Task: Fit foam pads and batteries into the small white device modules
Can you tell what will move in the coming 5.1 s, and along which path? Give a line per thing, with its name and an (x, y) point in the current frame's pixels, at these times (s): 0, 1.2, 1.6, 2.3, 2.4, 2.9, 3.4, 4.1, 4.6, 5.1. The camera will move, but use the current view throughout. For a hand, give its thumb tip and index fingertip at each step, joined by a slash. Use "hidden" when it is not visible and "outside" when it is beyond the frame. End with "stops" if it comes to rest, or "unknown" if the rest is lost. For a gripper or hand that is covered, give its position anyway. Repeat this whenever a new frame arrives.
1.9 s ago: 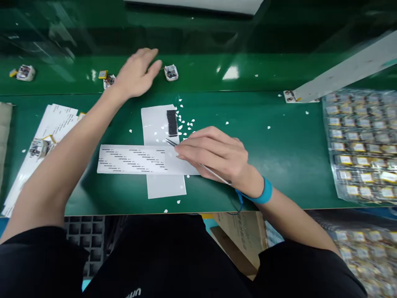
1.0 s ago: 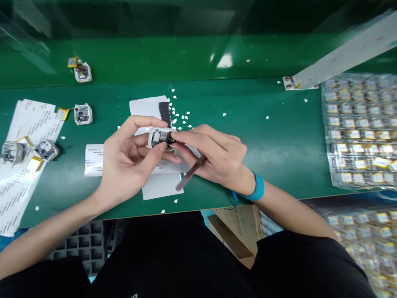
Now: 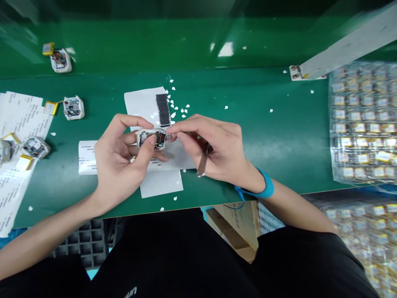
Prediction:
metal tweezers: (203, 160) (188, 177) (190, 187) (234, 144) (222, 136) (179, 138) (202, 115) (199, 122) (200, 129) (198, 125)
white device module with battery: (152, 139) (160, 148) (161, 155) (146, 159) (132, 163) (138, 165) (138, 162) (165, 164) (163, 168) (147, 166)
left hand: (172, 137)/(151, 131) (173, 149)/(159, 143) (170, 151)/(162, 155) (156, 157)/(161, 152) (143, 160)/(151, 158) (142, 165)/(152, 159) (144, 159)/(151, 152) (175, 175)/(184, 155) (168, 166)/(178, 164) (147, 168)/(155, 164)
right hand: (176, 138)/(167, 135) (181, 145)/(165, 143) (181, 153)/(162, 146) (195, 128)/(170, 149) (195, 125)/(172, 149) (159, 149)/(164, 161) (182, 122)/(185, 129) (171, 124)/(173, 141) (173, 142)/(176, 148) (174, 128)/(172, 138)

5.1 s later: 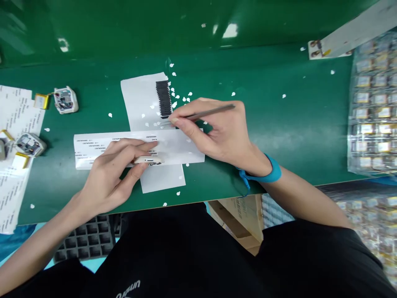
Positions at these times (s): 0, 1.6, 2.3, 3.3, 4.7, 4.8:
metal tweezers: (202, 114) (239, 76) (202, 164) (200, 167) hidden hidden
white device module with battery: (148, 161) hidden (131, 118) (139, 123) (34, 17) (34, 17)
white device module with battery: (66, 100) (66, 100) (66, 100) (66, 100) (125, 103) (155, 126)
right hand: (175, 119)/(172, 130) (203, 87)/(192, 105) (174, 156)/(163, 156) (169, 158)/(160, 161) (181, 133)/(164, 123) (170, 138)/(166, 127)

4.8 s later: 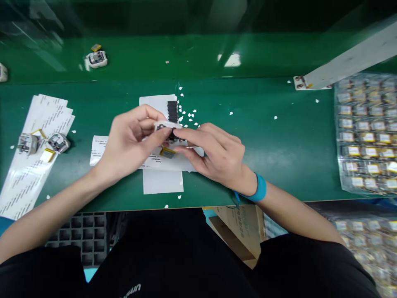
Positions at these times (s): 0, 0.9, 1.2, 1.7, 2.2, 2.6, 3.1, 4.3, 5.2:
metal tweezers: hidden (206, 158) (204, 162) (196, 160) (186, 168) (191, 157) (200, 140) (213, 125) (221, 124)
white device module with battery: (169, 133) (162, 140) (166, 149) (163, 146) (167, 151) (170, 157) (144, 163) (161, 152) (173, 146)
left hand: (175, 131)/(167, 125) (171, 140)/(177, 132) (180, 146)/(183, 145) (174, 144)/(173, 140) (182, 150)/(170, 150) (178, 156)/(171, 154) (147, 165)/(147, 161) (167, 151)/(169, 139) (179, 162)/(182, 130)
right hand: (178, 146)/(175, 136) (183, 141)/(173, 140) (188, 139)/(172, 137) (190, 139)/(176, 136) (189, 146)/(173, 141) (170, 151)/(180, 153) (190, 123)/(184, 154) (202, 116)/(196, 130) (206, 118)/(202, 131)

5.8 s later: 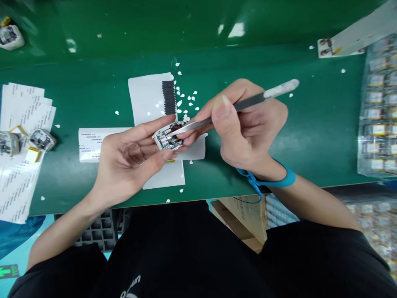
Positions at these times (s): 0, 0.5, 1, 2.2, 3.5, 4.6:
metal tweezers: (233, 109) (221, 90) (210, 93) (234, 116) (203, 160) (227, 143)
white device module with battery: (169, 137) (162, 121) (164, 123) (142, 108) (147, 122) (110, 52)
left hand: (180, 151)/(183, 120) (165, 127)/(164, 76) (164, 123)/(167, 123) (139, 107)/(147, 112) (153, 127)/(136, 134) (129, 66)/(105, 57)
right hand: (207, 105)/(197, 124) (204, 108)/(198, 127) (194, 98)/(199, 122) (210, 123)/(185, 122) (178, 160)/(168, 154) (179, 146)/(168, 137)

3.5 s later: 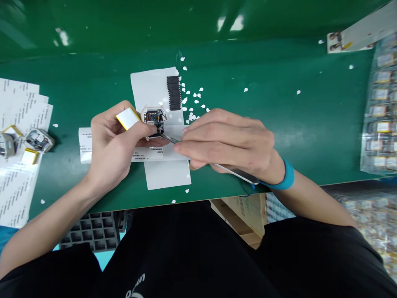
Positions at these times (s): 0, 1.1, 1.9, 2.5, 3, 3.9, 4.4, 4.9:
metal tweezers: (212, 161) (244, 144) (224, 135) (213, 140) (190, 161) (202, 156) (199, 160) (200, 161)
white device module with battery: (154, 121) (109, 45) (27, 16) stops
white device module with battery: (38, 140) hidden (23, 128) (179, 133) (170, 133) (170, 137) stops
left hand: (158, 126)/(141, 134) (129, 60)/(104, 50) (64, 129)/(44, 123) (190, 133)/(190, 116) unknown
right hand: (185, 160)/(175, 154) (189, 147)/(178, 137) (198, 122)/(185, 122) (198, 128)/(192, 131) (192, 135)/(178, 134) (203, 127)/(184, 130) (191, 132)/(182, 129) (192, 130)/(181, 131)

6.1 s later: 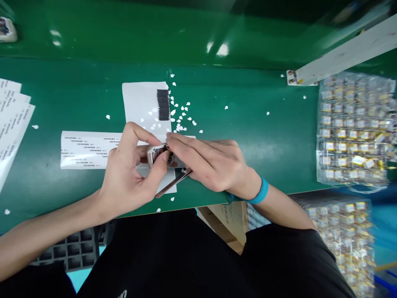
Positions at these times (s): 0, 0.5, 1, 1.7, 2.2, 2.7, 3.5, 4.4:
metal tweezers: (175, 181) hidden hidden (184, 131) (221, 121) (217, 124) (218, 126) (203, 104)
white device module with battery: (159, 155) (163, 162) (132, 161) (132, 162) (156, 144) (162, 145) (161, 145) (157, 150)
left hand: (164, 155)/(159, 147) (169, 164)/(169, 149) (136, 162)/(144, 158) (138, 160)/(143, 159) (165, 151)/(168, 130) (174, 160)/(181, 131) (172, 160)/(178, 131) (152, 146)/(169, 145)
right hand: (181, 156)/(165, 146) (165, 156)/(175, 155) unknown

